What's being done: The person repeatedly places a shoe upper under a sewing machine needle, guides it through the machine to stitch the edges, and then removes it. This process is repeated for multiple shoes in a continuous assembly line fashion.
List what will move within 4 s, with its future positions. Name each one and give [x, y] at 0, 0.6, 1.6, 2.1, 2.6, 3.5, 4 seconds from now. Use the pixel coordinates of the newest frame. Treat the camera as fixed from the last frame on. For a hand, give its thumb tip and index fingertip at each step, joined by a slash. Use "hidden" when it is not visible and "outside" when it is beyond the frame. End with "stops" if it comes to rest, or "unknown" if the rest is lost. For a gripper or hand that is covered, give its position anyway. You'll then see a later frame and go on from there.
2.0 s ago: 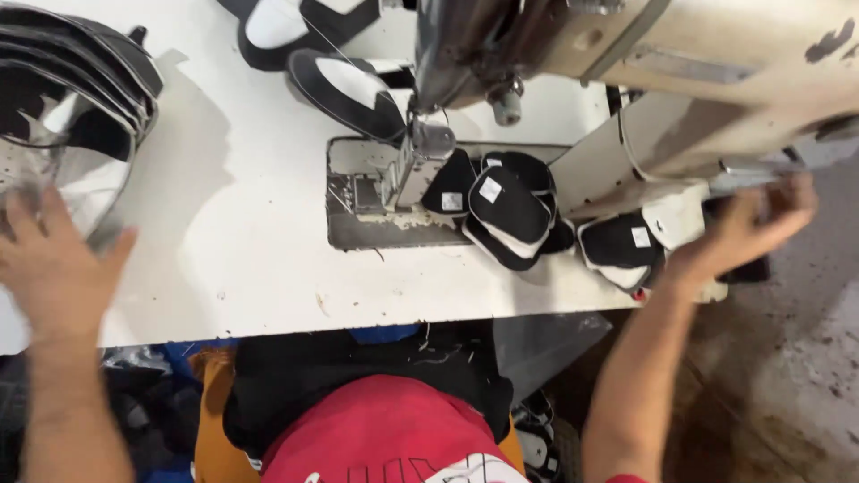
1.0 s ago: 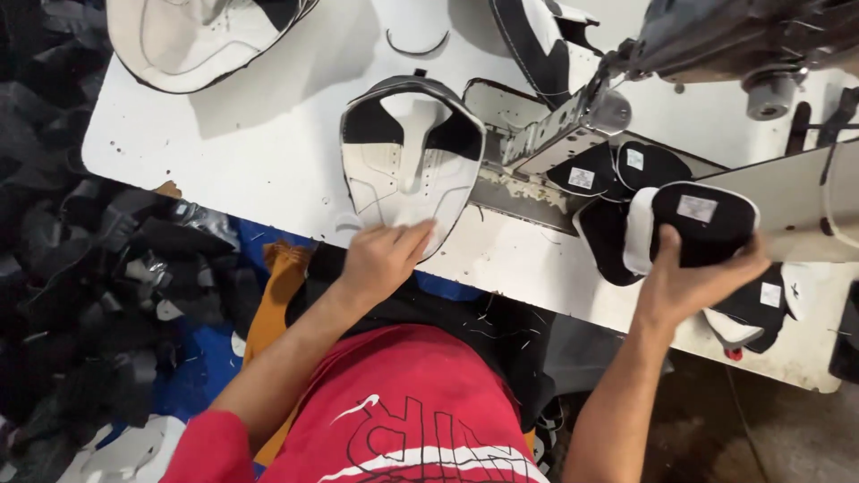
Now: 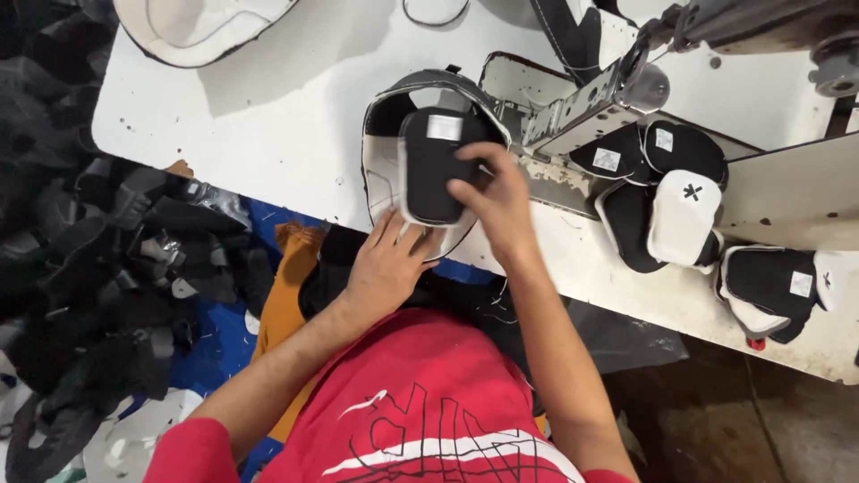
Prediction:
black and white shoe upper: [427, 168] [427, 166] [444, 198] [504, 226] [555, 201] [653, 89] [651, 118]
black padded shoe tongue: [436, 165] [430, 152] [484, 221] [524, 244] [587, 235] [692, 87] [673, 91]
left hand: [435, 263]/[443, 223] [432, 260]/[434, 214] [391, 218]/[396, 197] [447, 230]/[456, 211] [484, 209]/[494, 188] [575, 81]/[579, 63] [577, 84]/[584, 68]
right hand: [456, 186]/[470, 156] [434, 177]/[451, 154] [530, 215]/[528, 178] [550, 251]/[556, 224] [606, 258]/[629, 221] [710, 92]/[762, 40] [649, 75]/[632, 50]

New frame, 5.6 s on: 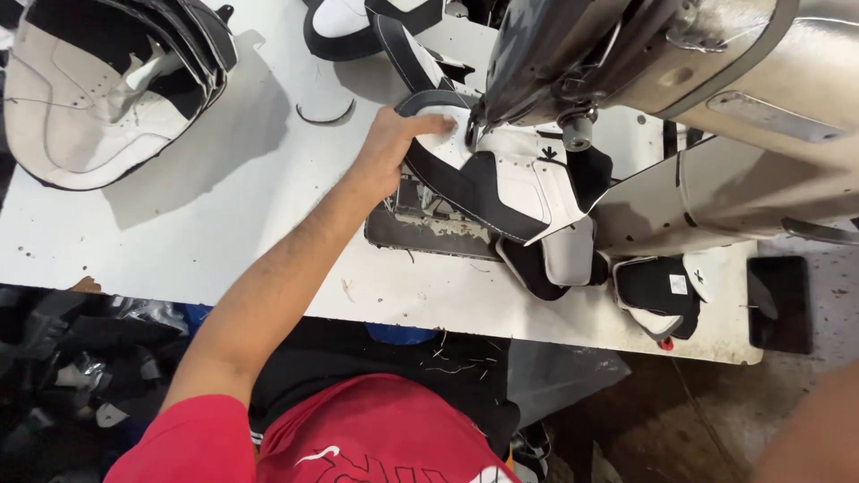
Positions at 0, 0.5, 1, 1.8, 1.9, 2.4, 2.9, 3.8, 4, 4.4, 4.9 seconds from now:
black and white shoe upper: [497, 168] [489, 139] [452, 117] stops
black and white shoe upper: [94, 101] [94, 101] [94, 101] [335, 243] [336, 241] [370, 243] [338, 254] [338, 245] [342, 241] [350, 245] [379, 267]
black padded shoe tongue: [498, 200] [498, 200] [498, 200] [501, 252] [492, 259] [474, 268] [422, 252] [365, 230] [364, 228] [369, 231] [415, 273]
left hand: [447, 123]/[451, 117] [434, 135]/[437, 113] [294, 158]/[254, 114] [388, 304]/[360, 243] [392, 314]/[365, 248] [369, 318]/[387, 281] [365, 324]/[381, 293] [370, 323]/[373, 280] [373, 328]/[375, 271] [383, 320]/[371, 275] [344, 290]/[346, 270]

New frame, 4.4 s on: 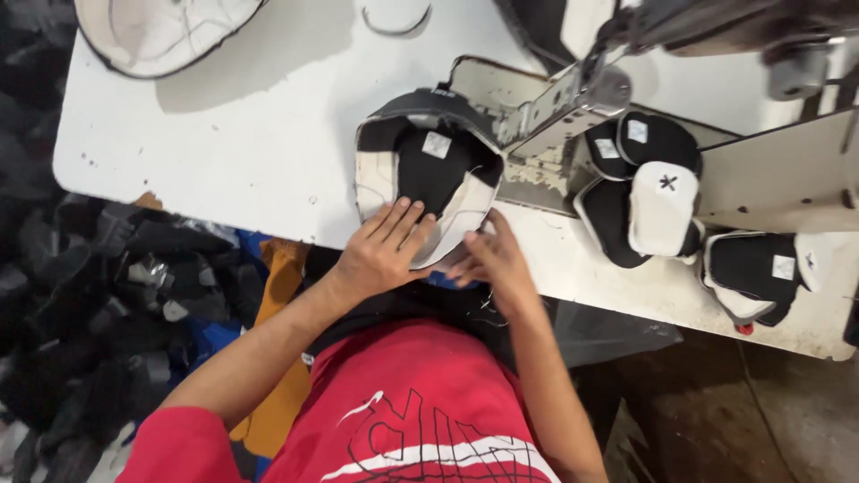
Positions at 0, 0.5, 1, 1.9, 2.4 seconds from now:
black and white shoe upper: [427, 177] [448, 198] [484, 241] [612, 123] [614, 93]
black padded shoe tongue: [434, 168] [486, 222] [511, 255] [652, 114] [656, 84]
left hand: [433, 265]/[428, 216] [400, 228]/[403, 207] [427, 244]/[437, 217] [531, 105]/[537, 75] [542, 82]/[544, 60]
right hand: [475, 233]/[487, 208] [528, 219]/[522, 187] [536, 252]/[536, 231] [670, 148]/[727, 102] [685, 71]/[713, 22]

